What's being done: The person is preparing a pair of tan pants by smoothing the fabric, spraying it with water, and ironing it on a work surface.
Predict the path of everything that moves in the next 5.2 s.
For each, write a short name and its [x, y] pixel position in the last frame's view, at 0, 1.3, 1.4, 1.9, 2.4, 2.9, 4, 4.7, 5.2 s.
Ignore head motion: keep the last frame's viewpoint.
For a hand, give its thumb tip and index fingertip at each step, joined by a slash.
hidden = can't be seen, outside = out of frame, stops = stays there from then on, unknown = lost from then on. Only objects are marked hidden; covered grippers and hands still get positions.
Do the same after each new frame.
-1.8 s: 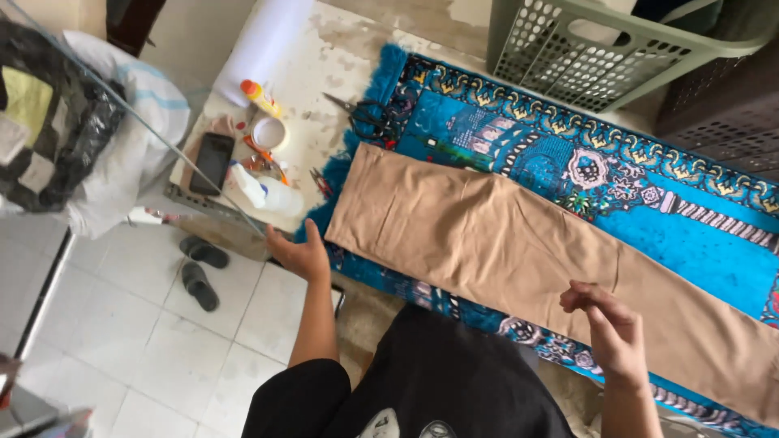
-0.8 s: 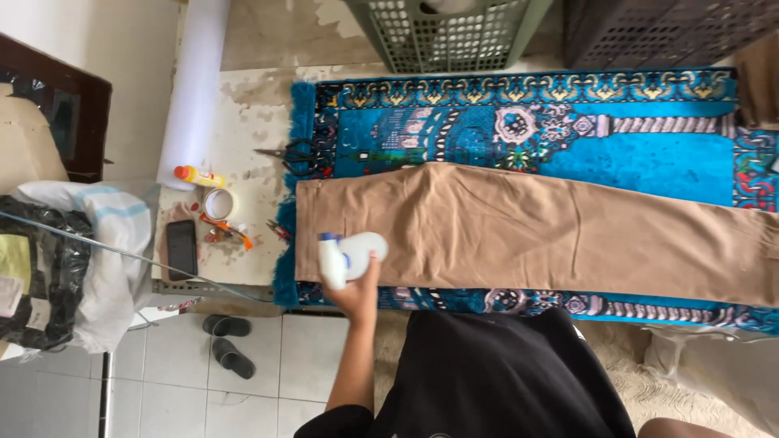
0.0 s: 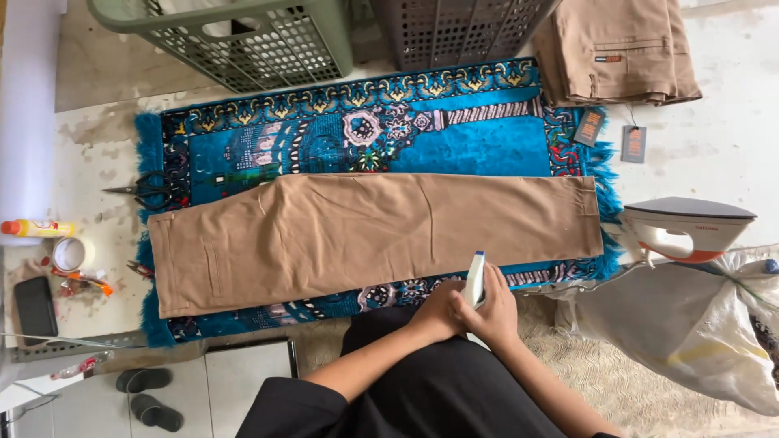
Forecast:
white spray bottle with blue nozzle: [473, 287] [485, 339] [481, 339] [473, 332] [489, 345] [490, 339] [516, 344] [525, 322] [533, 339]
left hand: [484, 322]/[473, 287] [389, 305]/[403, 270] stops
right hand: [448, 298]/[476, 261] [452, 335]/[462, 318] [451, 337]/[461, 324] [448, 325]/[458, 310] [468, 329]/[478, 318] [466, 324]/[483, 308] [494, 323]/[510, 309] [507, 300]/[526, 291] [520, 315]/[538, 309]

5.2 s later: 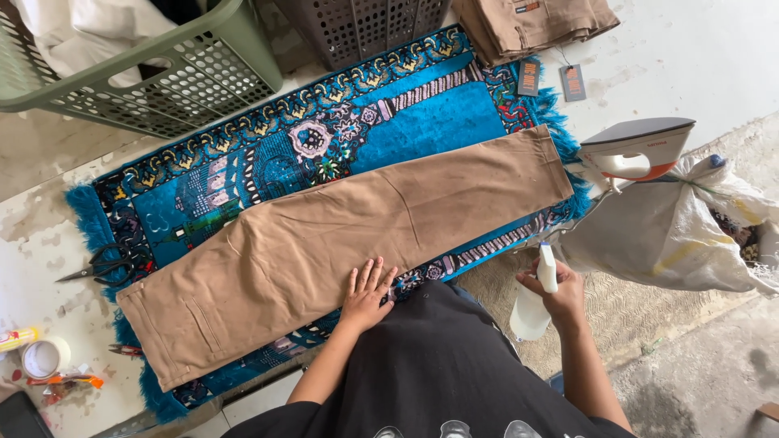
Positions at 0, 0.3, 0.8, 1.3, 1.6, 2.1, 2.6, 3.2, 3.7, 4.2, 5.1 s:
white spray bottle with blue nozzle: [537, 296] [537, 292] [537, 272] [549, 268] [545, 287] [472, 299] [427, 298] [404, 315] [394, 311] [401, 322] [415, 338]
left hand: [392, 303]/[395, 267] [392, 302]/[395, 267] [391, 303]/[394, 267] [391, 304]/[394, 268] [392, 303]/[395, 268] [376, 310]/[346, 272] [329, 306]/[314, 302] [305, 235]/[288, 214] [277, 247]/[251, 226] [319, 314]/[306, 289] [319, 315]/[308, 289]
right hand: [519, 277]/[533, 266] [517, 273]/[535, 262] [519, 254]/[536, 242] [534, 243]/[549, 233] [526, 265]/[539, 253] [446, 307]/[449, 279] [401, 304]/[406, 285] [381, 314]/[390, 293] [371, 308]/[381, 287] [375, 328]/[381, 303] [383, 344]/[389, 321]

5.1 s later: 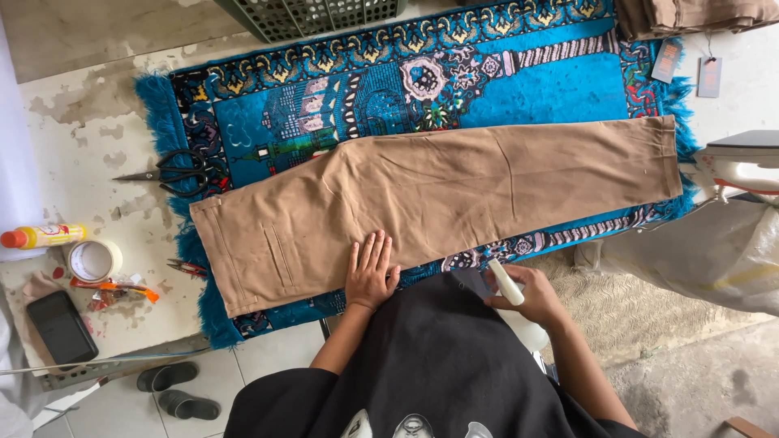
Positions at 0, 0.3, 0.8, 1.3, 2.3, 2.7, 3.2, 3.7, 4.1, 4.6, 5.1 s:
white spray bottle with blue nozzle: [517, 307] [540, 303] [559, 299] [516, 298] [486, 295] [490, 303] [492, 302] [494, 300] stops
left hand: [397, 267]/[391, 238] [404, 250]/[409, 243] [467, 296]/[466, 294] [426, 286]/[427, 290] [405, 232]/[396, 237] [404, 191]/[393, 182] [378, 183]/[376, 183] [382, 179]/[381, 180] [326, 199]/[325, 196] [346, 194]/[345, 193] [388, 182]/[386, 181]
right hand: [480, 307]/[486, 286] [517, 280]/[527, 269] [546, 276]/[562, 267] [492, 297]/[498, 271] [463, 303]/[466, 274] [466, 312]/[472, 285] [471, 313]/[475, 290] [472, 306]/[474, 287] [472, 309]/[473, 286] [470, 306]/[475, 281] [475, 304]/[480, 284]

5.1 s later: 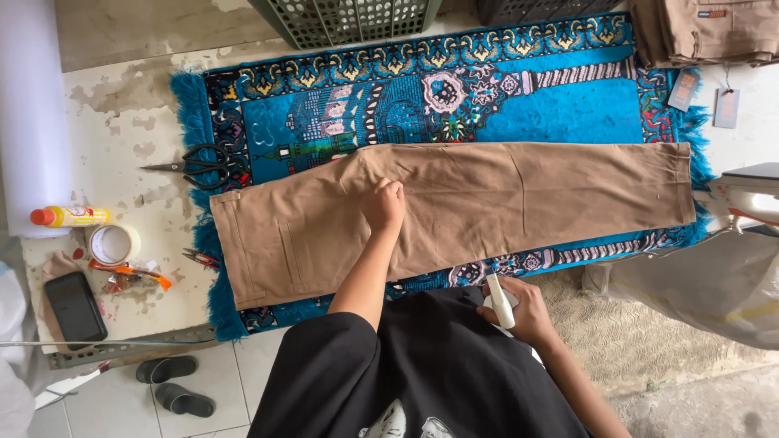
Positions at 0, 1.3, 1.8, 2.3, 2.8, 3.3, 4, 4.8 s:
white spray bottle with blue nozzle: [500, 307] [549, 312] [564, 301] [480, 312] [382, 305] [322, 300] [351, 324] [380, 309]
left hand: [400, 188]/[398, 187] [372, 309]/[371, 323] [405, 391]/[413, 401] [404, 361]/[406, 368] [334, 344]/[332, 339] [325, 331]/[310, 310] [355, 344]/[360, 321] [271, 302]/[261, 288]
right hand: [479, 312]/[485, 292] [517, 308]/[522, 290] [540, 310]/[538, 291] [460, 331]/[450, 304] [358, 318]/[352, 287] [295, 310]/[296, 282] [328, 350]/[322, 313] [355, 315]/[358, 288]

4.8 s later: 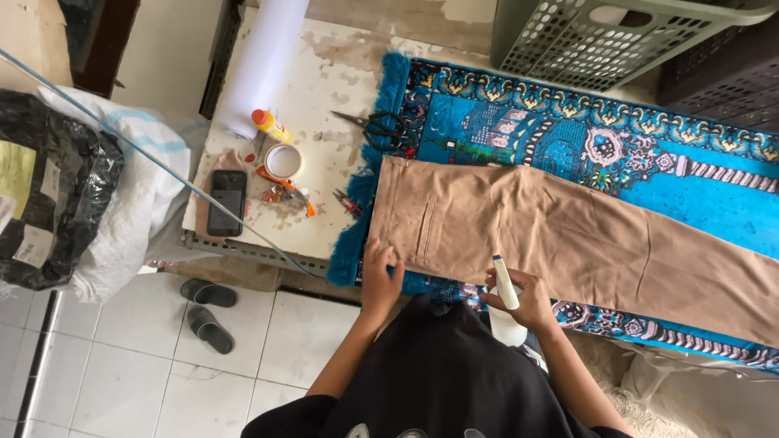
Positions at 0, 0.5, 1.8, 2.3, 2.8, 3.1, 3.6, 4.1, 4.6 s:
white spray bottle with blue nozzle: [506, 304] [467, 287] [538, 313] [523, 288] [437, 300] [345, 265] [294, 228] [297, 221] [297, 221]
left hand: [402, 261]/[393, 246] [432, 302]/[423, 285] [461, 317]/[448, 309] [458, 321]/[449, 310] [462, 330]/[437, 278] [379, 267]/[335, 257] [324, 219]/[288, 225] [445, 308]/[410, 310] [553, 325]/[534, 301]
right hand: [481, 301]/[489, 278] [442, 293]/[449, 266] [516, 305]/[527, 289] [506, 266]/[520, 254] [416, 318]/[421, 277] [440, 327]/[443, 271] [525, 339]/[538, 316] outside outside

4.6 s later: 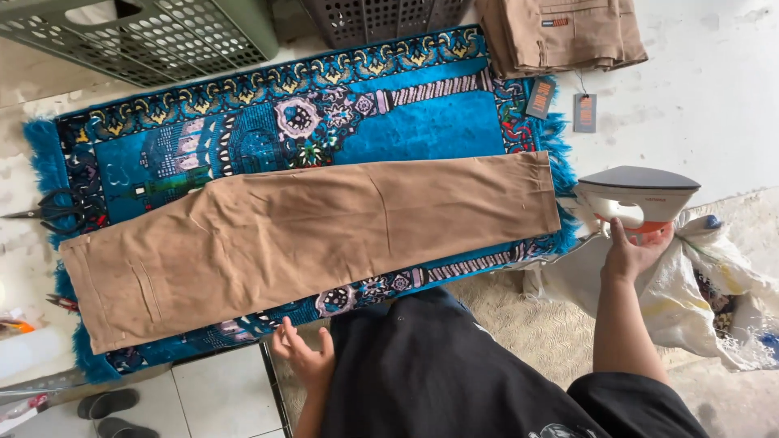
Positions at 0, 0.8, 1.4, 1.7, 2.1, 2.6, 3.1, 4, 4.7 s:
white and orange clothes iron: [635, 203] [635, 203] [577, 207] [446, 213] [428, 218] [443, 249] [430, 227] [437, 255] [425, 219]
left hand: [320, 329]/[284, 319] [367, 294]/[364, 270] [367, 285]/[360, 270] [384, 249]/[377, 222] [386, 250]/[376, 222] [392, 258]/[383, 228] [396, 263]/[387, 231] [389, 259]/[380, 228] [391, 260]/[381, 228]
right hand: [613, 219]/[669, 221] [589, 221]/[633, 236] [581, 209]/[584, 214] [448, 215]/[454, 207] [417, 216]/[428, 218] [431, 249]/[444, 250] [418, 230]/[431, 228] [421, 256]/[437, 255] [409, 221]/[423, 219]

